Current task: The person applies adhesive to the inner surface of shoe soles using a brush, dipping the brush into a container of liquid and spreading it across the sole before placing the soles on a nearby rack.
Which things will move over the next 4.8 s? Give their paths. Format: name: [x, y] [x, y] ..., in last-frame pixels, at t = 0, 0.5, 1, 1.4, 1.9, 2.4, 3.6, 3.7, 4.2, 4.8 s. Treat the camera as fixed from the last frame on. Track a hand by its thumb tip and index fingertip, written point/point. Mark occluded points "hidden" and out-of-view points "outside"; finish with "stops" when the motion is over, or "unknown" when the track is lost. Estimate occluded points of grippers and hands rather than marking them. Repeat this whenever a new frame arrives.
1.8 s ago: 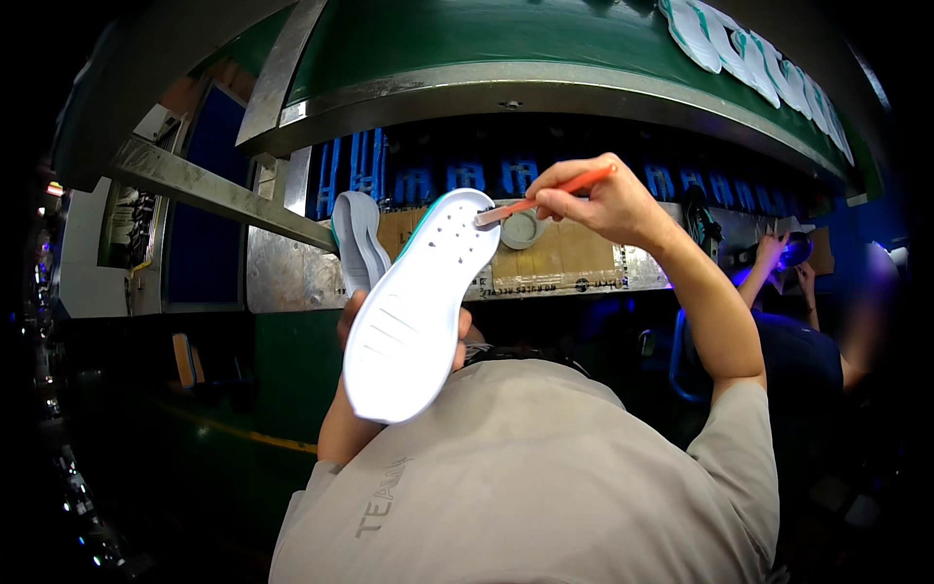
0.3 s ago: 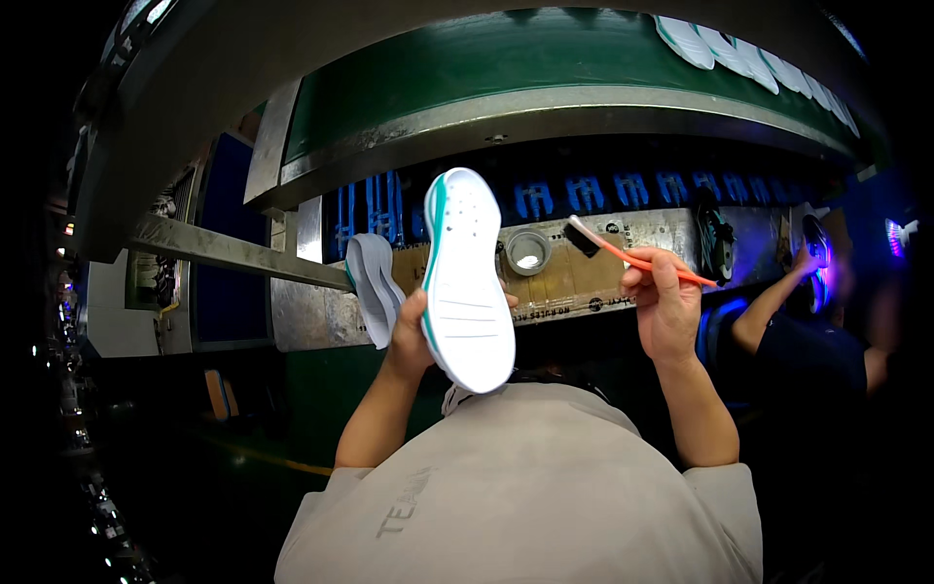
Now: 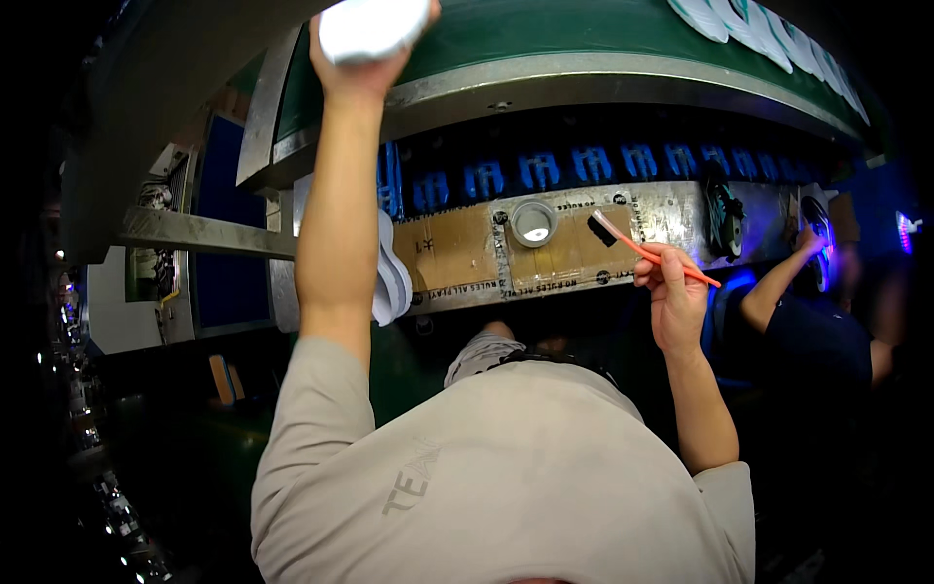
orange-handled brush: [652, 255] [583, 240] [555, 216] [575, 219] [521, 243] [511, 220] [517, 280] [514, 276] [594, 236] [562, 223]
white sole with teal trim: [385, 272] [377, 262] [377, 277] [418, 314] [417, 347] [404, 333] [374, 271] [381, 259] hidden hidden
left hand: [371, 18]/outside [388, 253]/[363, 263] [382, 270]/[370, 258] [379, 305]/[440, 263] [402, 298]/[464, 325] [379, 297]/[455, 290] [443, 312]/[383, 215] [448, 308]/[393, 213] [277, 27]/[310, 11] [399, 255]/[373, 265]
right hand: [667, 252]/[645, 244] [584, 233]/[580, 235] [549, 218]/[553, 219] [571, 218]/[569, 214] [514, 253]/[503, 250] [507, 222]/[505, 219] [514, 262]/[497, 281] [518, 256]/[498, 277] [609, 232]/[586, 227] [558, 224]/[557, 222]

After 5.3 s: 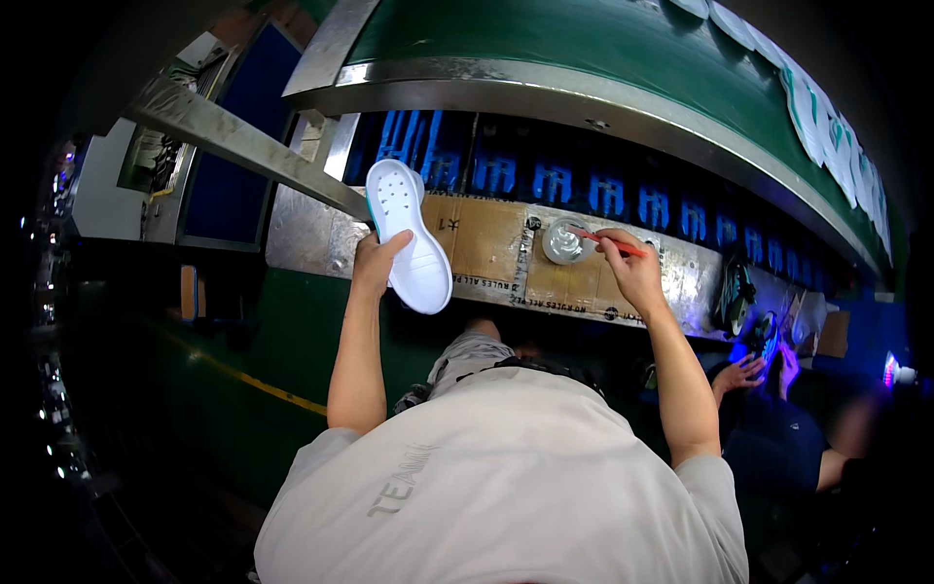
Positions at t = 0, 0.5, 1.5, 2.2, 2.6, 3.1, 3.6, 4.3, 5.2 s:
orange-handled brush: [609, 242] [621, 228] [605, 234] [583, 268] [579, 311] [544, 332] [659, 286] [611, 276] [609, 244]
white sole with teal trim: [407, 237] [474, 246] [463, 337] [463, 277] [390, 222] [372, 313] [485, 228] hidden [633, 32]
white sole with teal trim: hidden [393, 247] [393, 247] [393, 247] [393, 247] [393, 247] [393, 247] [399, 219] [421, 270]
left hand: [406, 235]/[407, 229] [415, 264]/[467, 228] [373, 311]/[496, 314] [401, 340]/[480, 247] [428, 334]/[432, 198] [475, 354]/[446, 221] [420, 240]/[513, 200] [420, 220]/[384, 208] [393, 273]/[441, 235]
right hand: [602, 240]/[598, 236] [620, 237]/[599, 221] [597, 234]/[584, 234] [577, 268]/[565, 257] [574, 310]/[561, 307] [557, 314]/[530, 324] [673, 290]/[648, 275] [609, 270]/[601, 266] [608, 238]/[600, 241]

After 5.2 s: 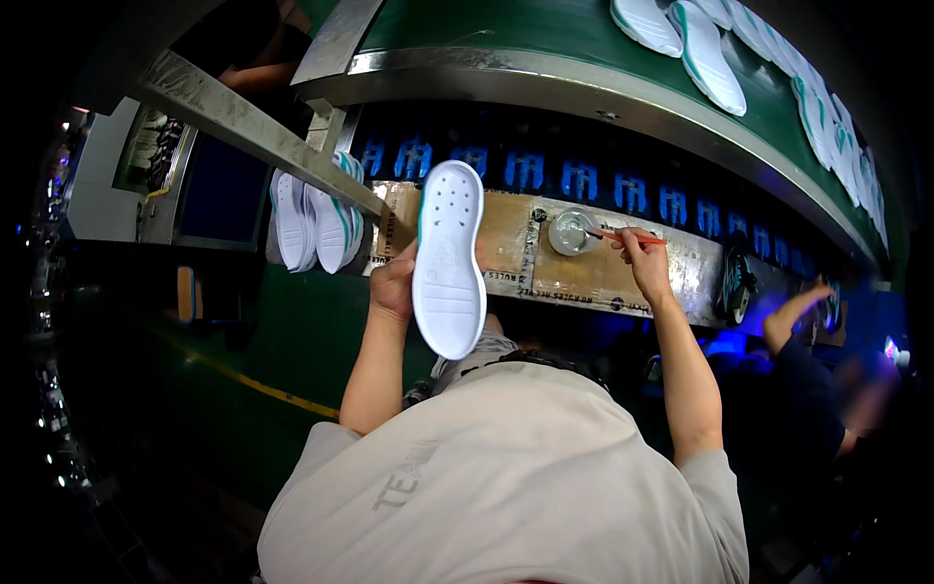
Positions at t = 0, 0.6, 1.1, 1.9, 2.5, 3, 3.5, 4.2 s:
orange-handled brush: [625, 237] [604, 239] [594, 262] [601, 305] [668, 297] [628, 380] hidden hidden
white sole with teal trim: [448, 260] [482, 332] [499, 267] [452, 344] [497, 236] hidden hidden outside
white sole with teal trim: [333, 219] [333, 219] [333, 219] [333, 219] [333, 219] [333, 219] [333, 219] [359, 211]
left hand: [417, 263]/[463, 225] [448, 265]/[528, 311] [448, 265]/[489, 213] [514, 347]/[455, 261] [540, 300]/[527, 184] outside [386, 287]/[388, 268] [310, 216]/[313, 210]
right hand: [624, 231]/[615, 234] [602, 240]/[589, 239] [587, 266]/[577, 255] [604, 292]/[582, 297] [694, 295]/[662, 285] [622, 387]/[617, 384] [600, 388]/[593, 388] [362, 231]/[387, 210]

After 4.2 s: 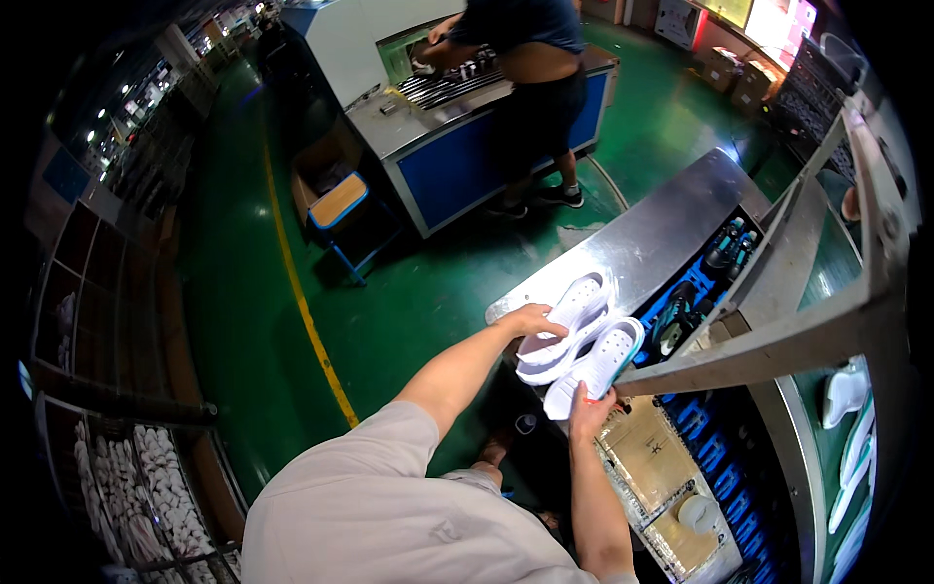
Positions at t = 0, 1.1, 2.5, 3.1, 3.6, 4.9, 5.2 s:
orange-handled brush: hidden hidden [699, 560] [722, 534] [705, 518] outside outside
stack of white soles: [562, 324] [642, 444] [670, 454] stops
white sole with teal trim: [594, 368] [664, 485] [674, 515] [694, 519] [689, 496] [689, 575] [691, 524]
white sole with teal trim: hidden [729, 463] hidden [753, 566] stops
left hand: [566, 337]/[560, 322] [622, 459]/[630, 440] [670, 501]/[672, 509] [654, 538]/[676, 518] [657, 527]/[680, 477] [704, 553]/[740, 551] [690, 534]/[733, 506]
right hand: [581, 387]/[608, 386] [636, 490]/[669, 488] [694, 558]/[693, 551] [724, 531]/[715, 527] [704, 521]/[703, 518] outside/[707, 583] outside

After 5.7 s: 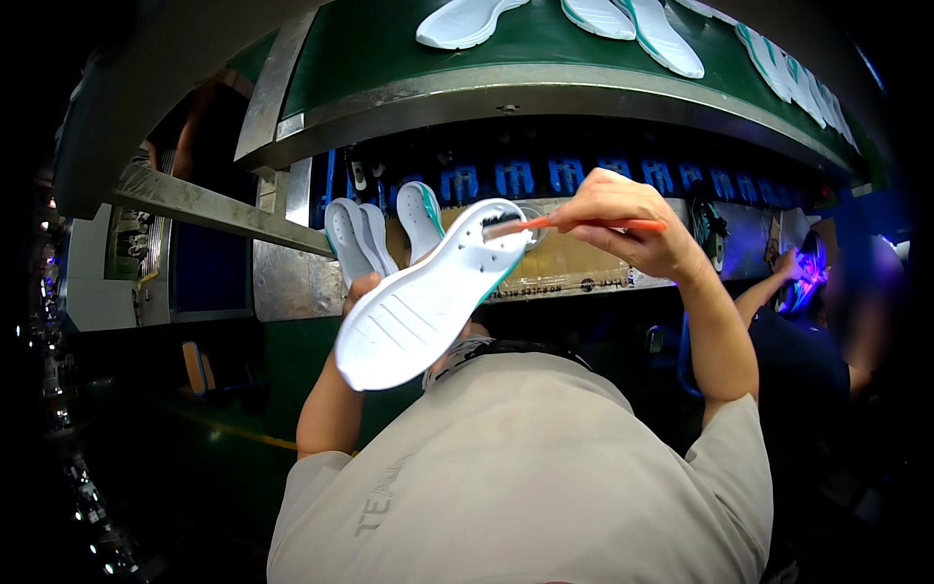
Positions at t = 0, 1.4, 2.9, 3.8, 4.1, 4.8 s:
orange-handled brush: [574, 222] [628, 225] [519, 222] [485, 254] [507, 270] [511, 266]
white sole with teal trim: [430, 296] [348, 51] [493, 31] stops
white sole with teal trim: [420, 219] [420, 219] [429, 255] [423, 281] [381, 249] [380, 309]
left hand: [369, 276]/[466, 263] [316, 72]/[379, 54] [424, 267]/[412, 245] [386, 311]/[434, 261] [378, 292]/[394, 228] [450, 292]/[364, 225]
right hand: [574, 236]/[556, 219] [642, 223]/[623, 217] [528, 221]/[515, 217] [488, 263]/[478, 254] [508, 278]/[499, 271] [512, 261]/[499, 267]

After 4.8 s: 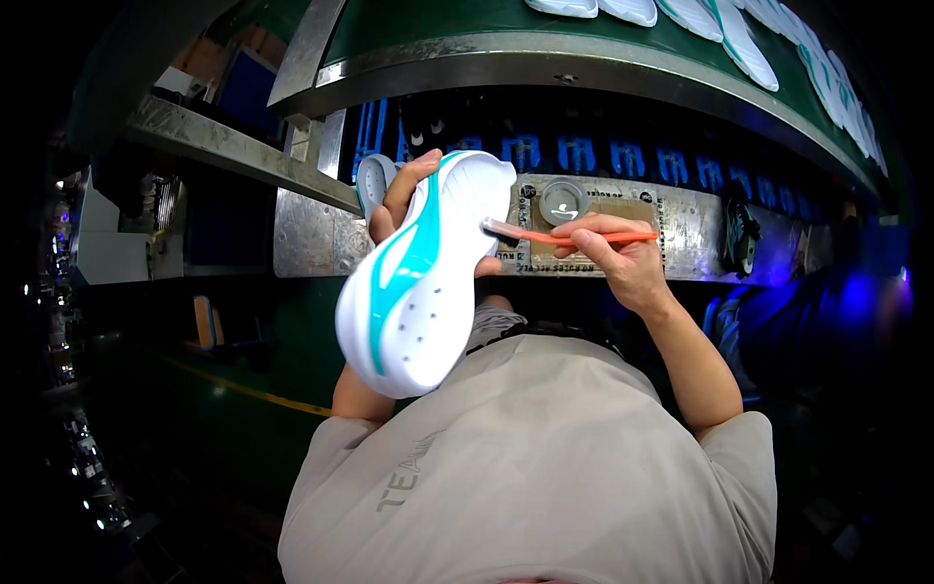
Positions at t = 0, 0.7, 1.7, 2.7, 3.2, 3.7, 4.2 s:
orange-handled brush: [569, 239] [602, 225] [604, 221] [619, 239] [579, 203] [593, 204] [564, 231]
white sole with teal trim: [426, 270] [469, 212] [478, 283] hidden hidden hidden hidden
white sole with teal trim: [459, 172] [459, 172] [459, 172] [461, 212] [467, 230] [468, 222] [443, 187]
left hand: [506, 259]/[428, 173] [481, 274]/[458, 187] [465, 282]/[498, 228] [477, 200]/[453, 195] [447, 228]/[465, 223] [455, 246]/[479, 221] [457, 262]/[473, 186]
right hand: [572, 234]/[555, 239] [611, 219]/[586, 212] [601, 217]/[595, 222] [622, 237]/[615, 235] [575, 203]/[579, 203] [588, 205]/[586, 202] [565, 238]/[556, 226]

